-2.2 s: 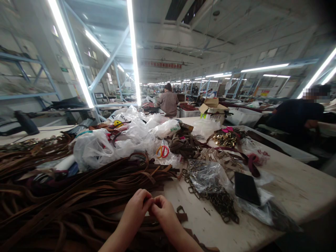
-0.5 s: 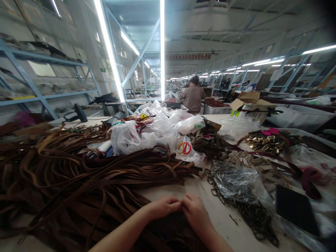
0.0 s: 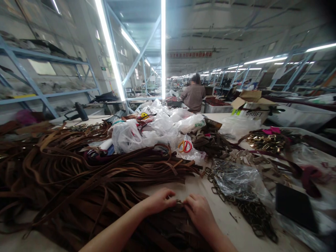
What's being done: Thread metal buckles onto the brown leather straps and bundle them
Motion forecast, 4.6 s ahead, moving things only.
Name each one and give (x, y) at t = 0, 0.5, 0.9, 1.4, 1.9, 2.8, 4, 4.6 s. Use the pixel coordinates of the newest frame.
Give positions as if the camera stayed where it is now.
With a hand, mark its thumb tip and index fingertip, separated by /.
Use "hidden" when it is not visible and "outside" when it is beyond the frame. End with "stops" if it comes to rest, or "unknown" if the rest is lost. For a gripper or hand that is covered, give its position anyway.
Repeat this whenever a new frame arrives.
brown leather strap: (169, 185) (166, 188) (177, 196) (187, 199) (177, 179) (176, 191) (168, 187) (180, 195)
metal buckle: hidden hidden hidden (213, 183) (190, 188) (179, 192) (171, 187) (175, 196)
left hand: (173, 201)/(174, 196) (158, 190)/(159, 188) (170, 196)/(170, 197) (182, 198)/(182, 200) (175, 182)/(173, 186) (177, 187)/(175, 195) (168, 187)/(168, 190) (176, 201)/(176, 194)
right hand: (185, 205)/(184, 206) (173, 211)/(171, 205) (175, 211)/(171, 206) (217, 188)/(212, 189) (194, 189)/(194, 190) (182, 195)/(180, 195) (171, 189)/(173, 190) (190, 194)/(189, 190)

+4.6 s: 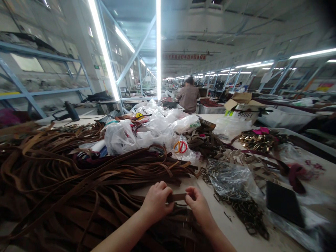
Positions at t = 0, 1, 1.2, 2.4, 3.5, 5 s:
brown leather strap: (176, 197) (160, 207) (160, 207) hidden hidden hidden
brown leather strap: hidden hidden hidden (185, 193) (173, 189) (177, 197)
metal buckle: (171, 200) (171, 207) hidden hidden hidden hidden
metal buckle: hidden (171, 193) (174, 198) (190, 194) (174, 190) (173, 198)
left hand: (172, 204)/(171, 197) (150, 188)/(153, 187) (149, 188)/(152, 187) (180, 191)/(176, 196) (172, 192)/(173, 193) (172, 204)/(172, 200)
right hand: (185, 197)/(185, 193) (174, 193)/(172, 196) (178, 196)/(176, 199) (195, 192)/(189, 194) (170, 189)/(172, 192) (180, 200)/(180, 193)

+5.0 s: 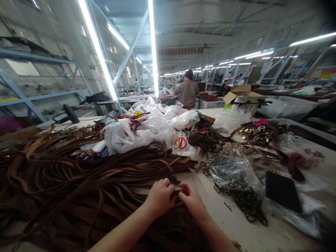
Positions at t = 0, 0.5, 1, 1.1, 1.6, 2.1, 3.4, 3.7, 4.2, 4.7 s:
brown leather strap: (176, 190) (163, 193) (156, 196) (156, 196) (156, 196) (156, 196) hidden hidden hidden hidden
left hand: (172, 197)/(173, 194) (154, 189)/(153, 194) (144, 182)/(148, 180) (143, 181)/(146, 181) (138, 179)/(140, 177) (158, 181)/(159, 178) (151, 187)/(154, 186) (152, 185)/(156, 182) (155, 178)/(158, 175) (161, 180)/(167, 174)
right hand: (180, 194)/(180, 186) (187, 192)/(183, 186) (174, 199)/(170, 199) (173, 198)/(170, 199) (174, 198)/(170, 198) (173, 198)/(170, 198) (177, 187)/(177, 188) (179, 186)/(178, 186) (175, 166)/(173, 172) (176, 176)/(175, 172)

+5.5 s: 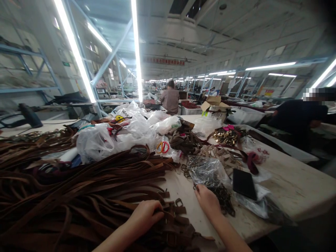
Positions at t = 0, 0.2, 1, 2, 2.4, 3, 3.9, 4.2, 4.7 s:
brown leather strap: (162, 206) (162, 207) (156, 192) (157, 188) (154, 187) (160, 195) (149, 190) (151, 194) (157, 197)
metal buckle: (196, 188) (196, 191) (162, 194) (163, 192) (159, 193) (164, 196) (150, 190) (152, 193) (156, 200)
left hand: (161, 214)/(162, 214) (161, 213)/(161, 214) (160, 195)/(159, 198) (159, 191)/(157, 195) (158, 190)/(153, 192) (161, 196)/(159, 202) (146, 191)/(147, 191) (149, 195)/(149, 196) (156, 208)/(155, 202)
right hand: (198, 192)/(197, 191) (197, 193)/(196, 195) (165, 194)/(165, 188) (162, 189)/(163, 188) (161, 191)/(159, 190) (166, 190)/(166, 194) (150, 189)/(152, 193) (151, 190)/(154, 194) (164, 199)/(164, 196)

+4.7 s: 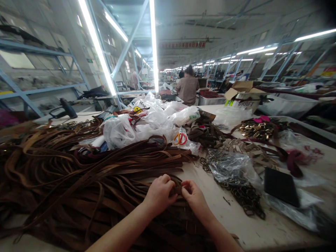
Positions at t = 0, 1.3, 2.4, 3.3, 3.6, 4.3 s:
brown leather strap: hidden (176, 187) (166, 177) (171, 178) (170, 174) (160, 175)
metal buckle: hidden (206, 167) (169, 183) (176, 177) (171, 177) (162, 176)
left hand: (176, 196)/(174, 190) (173, 188)/(172, 189) (168, 182)/(168, 185) (169, 177)/(168, 179) (166, 175)/(166, 175) (159, 173)/(158, 174)
right hand: (183, 188)/(182, 185) (211, 176)/(207, 173) (171, 179)/(171, 177) (176, 176)/(177, 177) (169, 174)/(171, 175) (161, 176)/(163, 177)

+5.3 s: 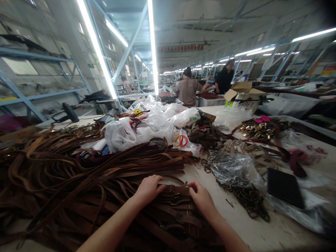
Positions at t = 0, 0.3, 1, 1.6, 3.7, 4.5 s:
brown leather strap: (171, 188) (163, 189) (166, 190) hidden hidden hidden
brown leather strap: hidden hidden (172, 176) (182, 180) (172, 180) (160, 182)
metal buckle: hidden hidden hidden (206, 162) (174, 181) (163, 182)
left hand: (164, 187)/(163, 183) (156, 186)/(155, 189) (163, 175)/(163, 175) (176, 182)/(176, 185) (174, 180)/(172, 184) (166, 175)/(164, 176)
right hand: (191, 187)/(189, 187) (175, 186)/(172, 186) (177, 187)/(173, 189) (207, 169)/(206, 169) (171, 180)/(174, 179) (165, 184)/(168, 183)

